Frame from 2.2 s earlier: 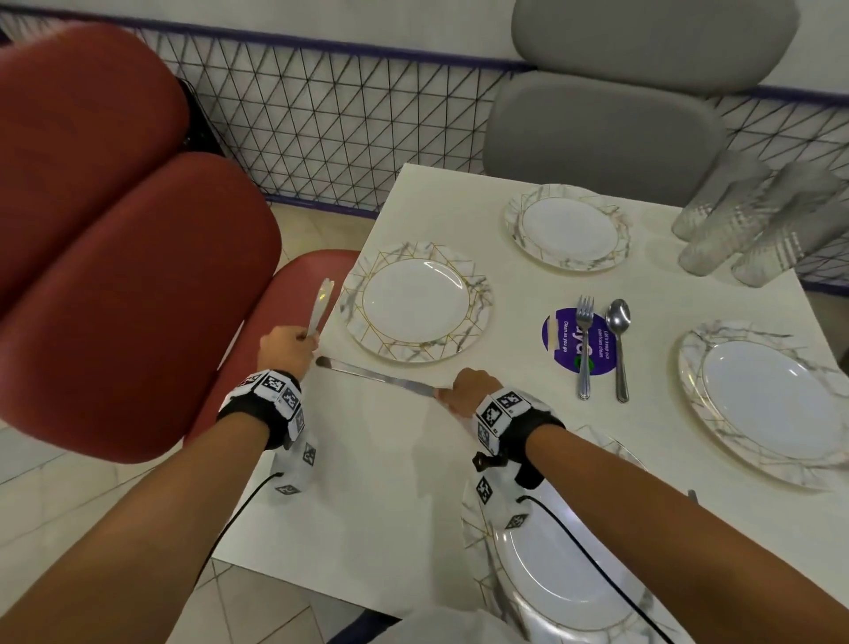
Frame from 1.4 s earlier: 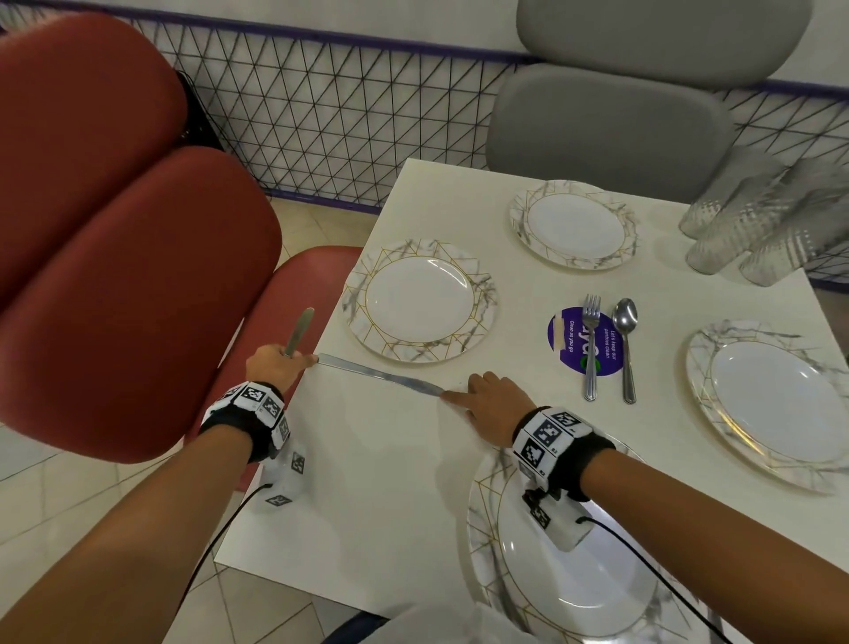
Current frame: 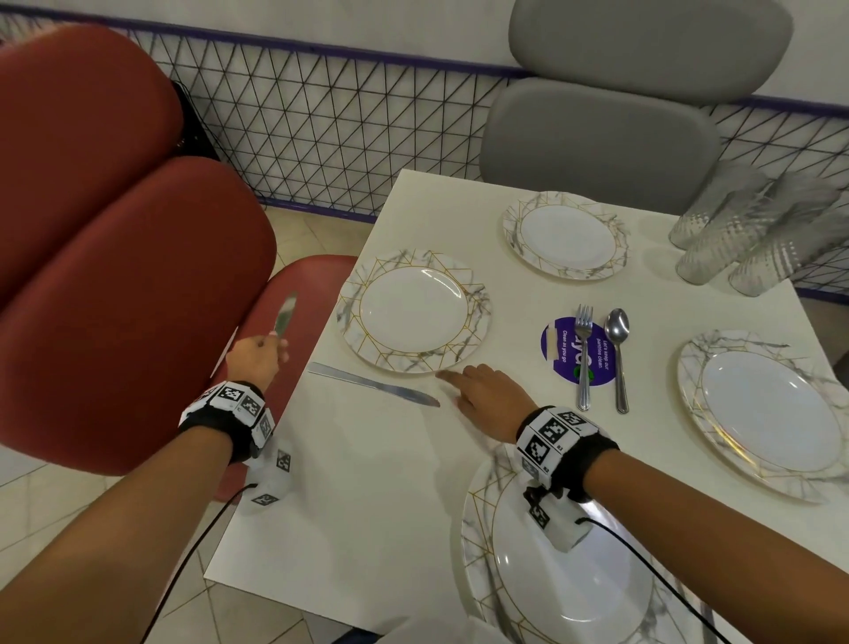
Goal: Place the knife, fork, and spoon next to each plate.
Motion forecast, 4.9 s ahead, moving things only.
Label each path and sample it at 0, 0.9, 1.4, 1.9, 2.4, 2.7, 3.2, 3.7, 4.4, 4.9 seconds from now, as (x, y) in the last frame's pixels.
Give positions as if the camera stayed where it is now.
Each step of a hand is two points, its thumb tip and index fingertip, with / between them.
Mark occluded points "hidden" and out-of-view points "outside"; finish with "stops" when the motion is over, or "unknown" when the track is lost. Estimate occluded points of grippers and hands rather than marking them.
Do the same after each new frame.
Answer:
silver table knife: hidden (452, 265) (507, 218) (495, 251) (491, 257) (484, 241) (483, 229) (493, 218) stops
silver table knife: (279, 329) (435, 257) (392, 231) (397, 239) (390, 241) (387, 242) (382, 240) (368, 237) (372, 244) (396, 255)
left hand: (275, 332)/(287, 345) (438, 267)/(433, 276) (397, 236)/(397, 247) (401, 239)/(402, 256) (394, 240)/(397, 256) (389, 239)/(393, 254) (383, 241)/(390, 252) (368, 242)/(375, 249) (370, 246)/(380, 255) (402, 244)/(408, 249)
right hand: (456, 391)/(436, 364) (473, 252)/(481, 238) (547, 225)/(544, 221) (507, 272)/(514, 271) (503, 312)/(500, 286) (484, 276)/(482, 251) (482, 250)/(482, 229) (486, 236)/(491, 218) (488, 236)/(492, 219) (496, 225)/(501, 204)

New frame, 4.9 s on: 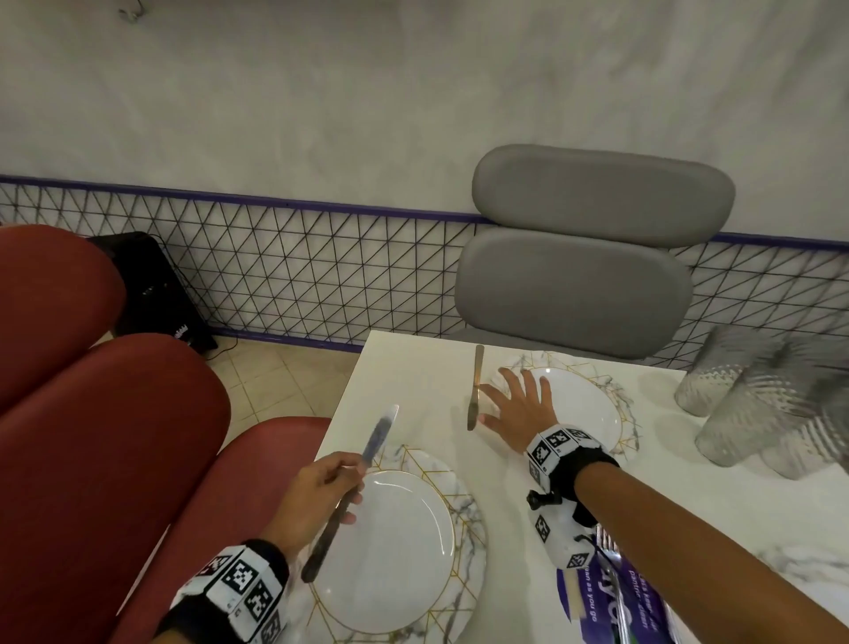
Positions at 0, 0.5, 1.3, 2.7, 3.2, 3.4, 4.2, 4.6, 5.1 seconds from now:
silver table knife: (356, 483) (450, 482) (780, 502) (791, 523) (796, 526) (794, 525) (810, 525) stops
silver spoon: (665, 623) (665, 623) (665, 623) (665, 623) (665, 623) (665, 623) (665, 623) outside outside
left hand: (363, 466)/(371, 471) (450, 463)/(454, 470) (726, 474)/(739, 478) (716, 514)/(730, 496) (715, 519)/(732, 495) (714, 525)/(733, 494) (593, 550)/(596, 538) (586, 615)/(590, 606) (708, 602)/outside
right hand: (480, 412)/(483, 383) (520, 539)/(505, 493) outside outside outside outside (678, 604)/(679, 599) (668, 627)/outside (710, 637)/outside

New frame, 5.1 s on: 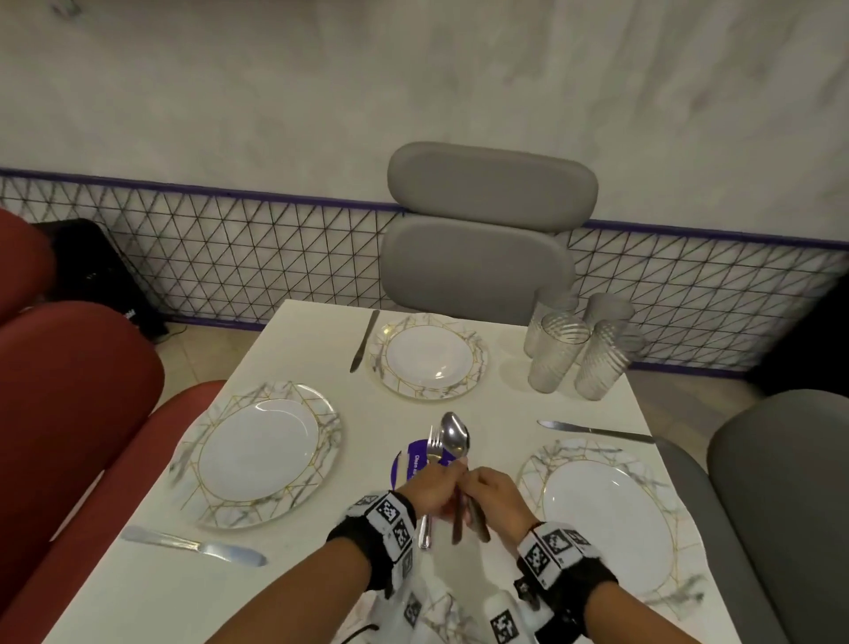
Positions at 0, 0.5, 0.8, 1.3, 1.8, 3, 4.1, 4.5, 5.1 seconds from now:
silver spoon: hidden hidden hidden (339, 407) (343, 343) (353, 329) stops
silver spoon: (458, 471) (459, 449) (423, 450) (276, 420) (218, 400) (198, 416) (196, 417) (226, 421) (409, 401)
left hand: (465, 457)/(470, 498) (471, 441)/(473, 464) (425, 439)/(437, 461) (289, 406)/(293, 429) (221, 392)/(234, 408) (201, 406)/(217, 420) (198, 408)/(212, 422) (239, 409)/(236, 415) (421, 389)/(420, 402)
right hand: (461, 477)/(464, 498) (496, 420)/(487, 400) (451, 425)/(454, 409) (374, 376)/(359, 373) (360, 345)/(353, 347) (343, 341)/(339, 343) (341, 344)/(343, 345) (342, 376)/(337, 363) (417, 422)/(430, 455)

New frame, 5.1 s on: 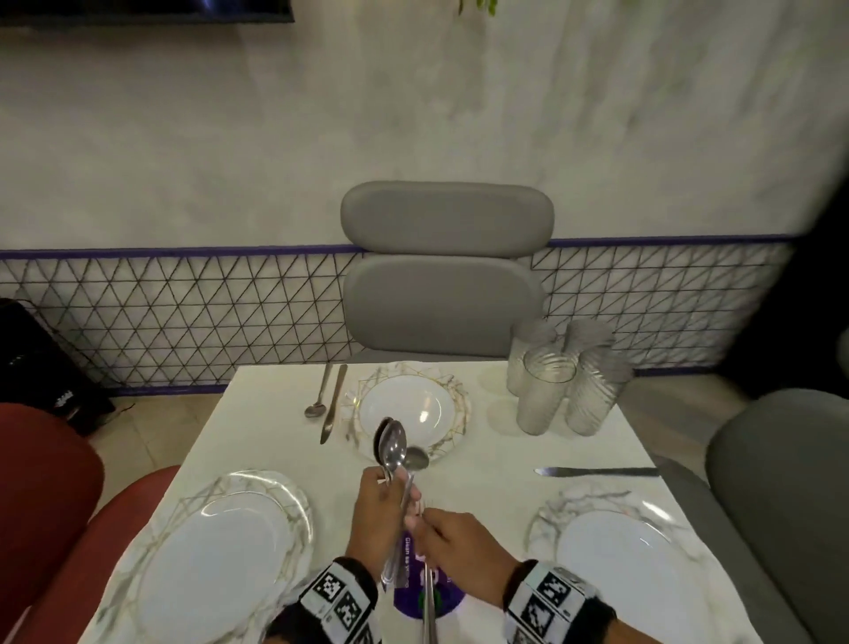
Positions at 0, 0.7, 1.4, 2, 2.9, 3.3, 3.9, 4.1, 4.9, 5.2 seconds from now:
silver spoon: (406, 498) (586, 486) (592, 446) (587, 455) (593, 451) stops
silver spoon: (390, 485) (552, 474) (523, 445) (530, 453) (537, 464) (545, 467) (547, 465) (547, 465) (493, 505) (423, 563)
left hand: (403, 467)/(403, 482) (554, 450)/(559, 457) (546, 450)/(538, 454) (539, 450)/(531, 451) (544, 455)/(554, 438) (552, 458)/(564, 441) (555, 454)/(566, 442) (552, 456)/(565, 443) (503, 504)/(502, 515) (442, 557)/(421, 566)
right hand: (403, 516)/(423, 553) (604, 523)/(620, 518) (634, 456)/(636, 447) (651, 453)/(626, 449) (662, 462)/(632, 448) (660, 461)/(634, 456) (661, 462)/(633, 451) (664, 464)/(632, 449) (585, 484)/(576, 476) (455, 513)/(466, 507)

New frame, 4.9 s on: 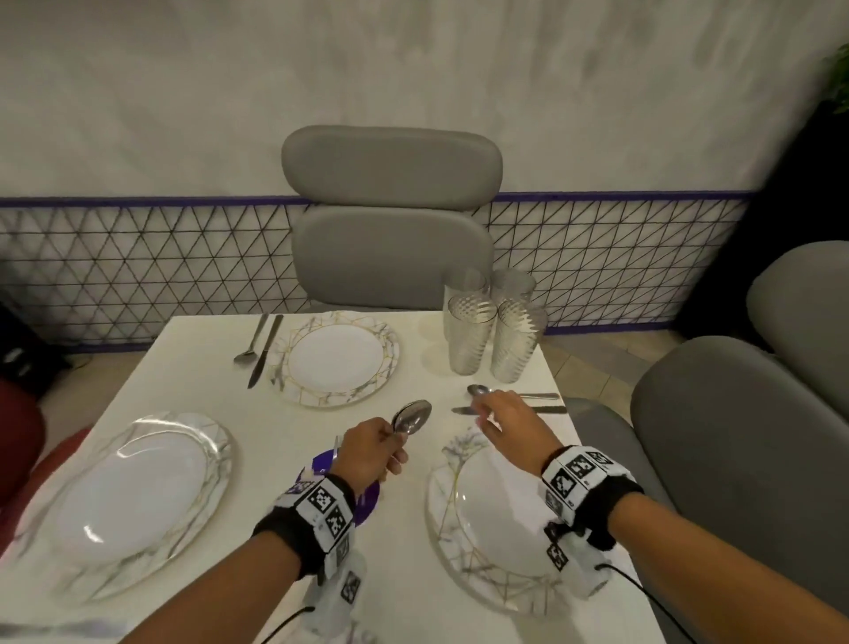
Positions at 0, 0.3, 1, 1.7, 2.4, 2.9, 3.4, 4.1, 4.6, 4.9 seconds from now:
silver spoon: hidden (320, 472) (297, 582) outside outside outside outside stops
silver spoon: (390, 437) (303, 487) (215, 640) outside outside outside outside outside outside outside
left hand: (401, 436)/(397, 445) (326, 479)/(302, 486) (259, 604)/(240, 625) (301, 633)/(327, 624) outside/(353, 639) outside/(351, 643) outside/(346, 641) outside outside outside
right hand: (479, 417)/(474, 411) (344, 442)/(353, 436) (337, 538)/(348, 536) outside outside outside outside (140, 577)/(130, 580) (113, 641)/outside outside

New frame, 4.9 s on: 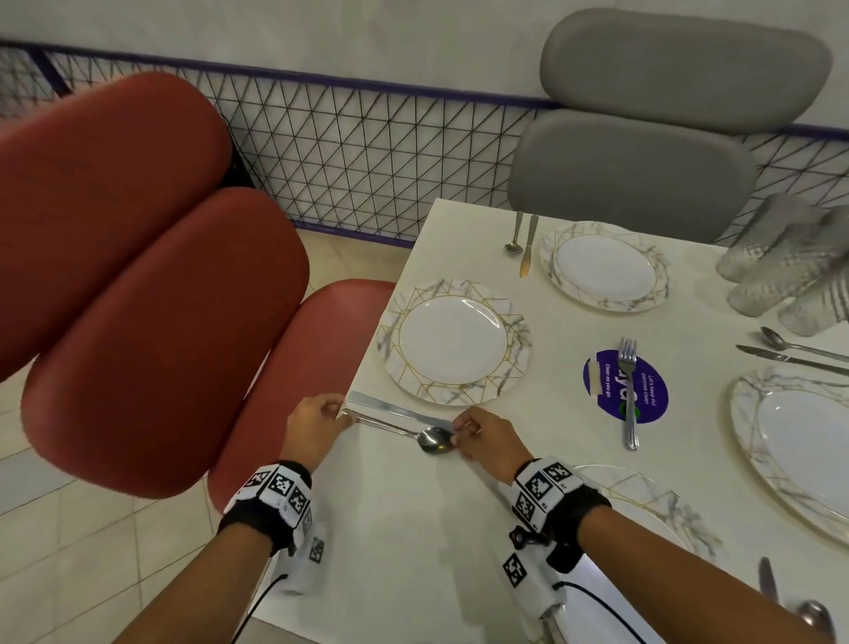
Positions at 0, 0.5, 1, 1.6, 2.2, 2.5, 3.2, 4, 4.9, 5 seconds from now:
bunch of silver forks: (630, 393) (630, 393) (630, 393) (629, 377) (590, 383) (592, 364) (659, 370) (594, 353) (556, 351) (557, 350)
silver fork: hidden hidden hidden hidden hidden hidden hidden (696, 344) (660, 381) (653, 381)
left hand: (351, 414)/(343, 401) (338, 414)/(338, 412) (339, 414)/(337, 411) (386, 369)/(390, 359) (558, 383)/(564, 383) (607, 350)/(623, 362) (691, 366)/(692, 381) (618, 344)/(616, 357) (571, 357)/(576, 358) (574, 355)/(577, 355)
right hand: (453, 440)/(453, 434) (457, 451)/(453, 440) (456, 453)/(452, 442) (611, 381)/(617, 371) (575, 390)/(595, 399) (582, 376)/(587, 378) (705, 344)/(738, 339) (760, 350)/(776, 345) (681, 447)/(659, 413) (673, 485)/(652, 446)

